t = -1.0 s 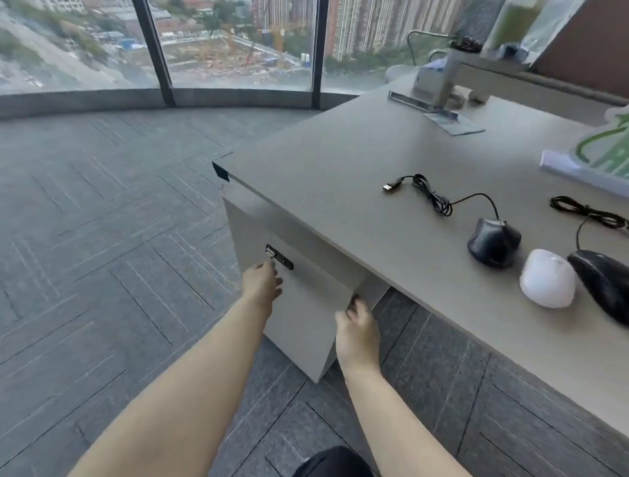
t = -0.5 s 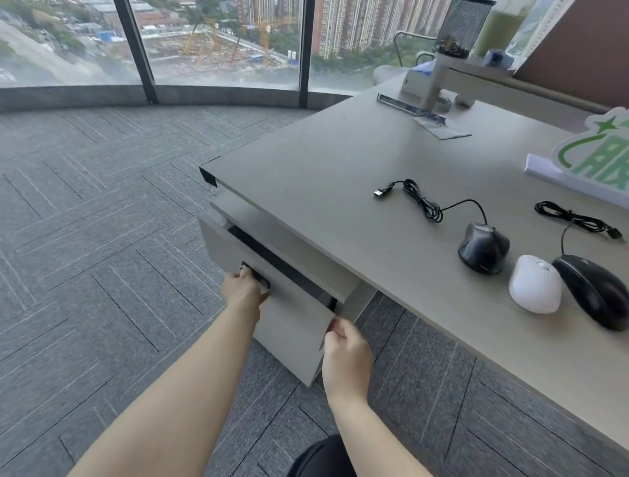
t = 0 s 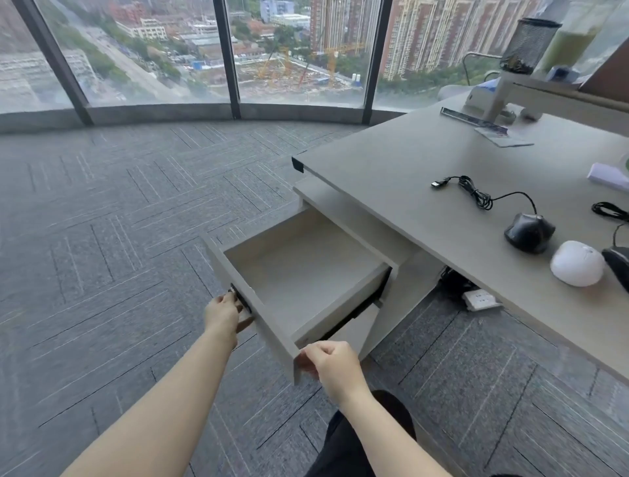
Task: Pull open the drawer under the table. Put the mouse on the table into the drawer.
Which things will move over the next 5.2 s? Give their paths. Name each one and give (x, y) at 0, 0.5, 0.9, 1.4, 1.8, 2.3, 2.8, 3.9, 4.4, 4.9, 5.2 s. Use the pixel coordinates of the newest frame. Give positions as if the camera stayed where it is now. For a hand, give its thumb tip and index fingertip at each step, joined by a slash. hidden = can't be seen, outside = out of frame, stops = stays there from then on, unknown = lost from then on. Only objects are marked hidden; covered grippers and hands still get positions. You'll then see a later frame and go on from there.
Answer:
grey desk drawer: (295, 285) (278, 301) (287, 281) stops
black and grey wired mouse: (529, 233) (529, 233) (529, 233) (532, 227) (483, 142) (289, 193) (279, 294) hidden (286, 300) stops
rounded white wireless mouse: (577, 264) (577, 264) (576, 261) (575, 258) (549, 241) (329, 253) (314, 286) (323, 285) stops
long black wired mouse: (619, 266) (619, 266) (619, 266) (619, 266) (619, 266) hidden hidden outside (556, 192) (280, 226) (274, 245)
flat white wireless mouse: hidden hidden outside outside outside hidden hidden outside outside (320, 253) (292, 288)
left hand: (232, 294)/(238, 295) (182, 310)/(181, 305) (471, 235)/(472, 218) (546, 242)/(534, 218) (500, 156)/(481, 125) (301, 200)/(293, 179) (290, 300)/(277, 286) outside (588, 201)/(584, 174) (290, 237)/(283, 211) (254, 296)/(254, 285)
right hand: (305, 349)/(297, 368) (282, 368)/(275, 383) (556, 254)/(556, 229) (557, 257)/(573, 252) (541, 248)/(548, 232) (326, 255)/(335, 249) (319, 294)/(324, 277) outside (620, 248)/outside (313, 263)/(322, 236) (296, 301)/(296, 296)

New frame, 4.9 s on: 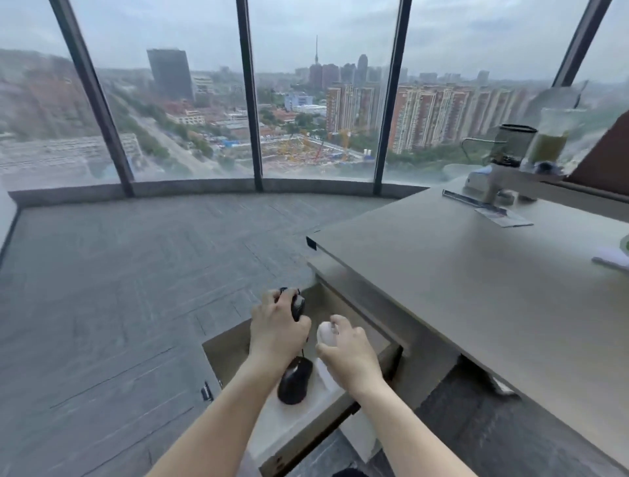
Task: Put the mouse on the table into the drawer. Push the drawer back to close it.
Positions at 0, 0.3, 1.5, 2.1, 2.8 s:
grey desk drawer: (300, 379) (300, 379) (289, 379) (319, 355) (352, 322)
long black wired mouse: (292, 304) (284, 323) (254, 403) (254, 403) hidden
flat white wireless mouse: (328, 334) (301, 367) (318, 396) (318, 396) hidden
left hand: (301, 317)/(295, 290) (263, 374)/(264, 361) (216, 424)/(224, 400) (284, 386)/(286, 357) (355, 337)/(346, 317)
right hand: (321, 344)/(331, 315) (305, 381)/(305, 374) outside (314, 422)/(328, 419) (387, 355)/(412, 351)

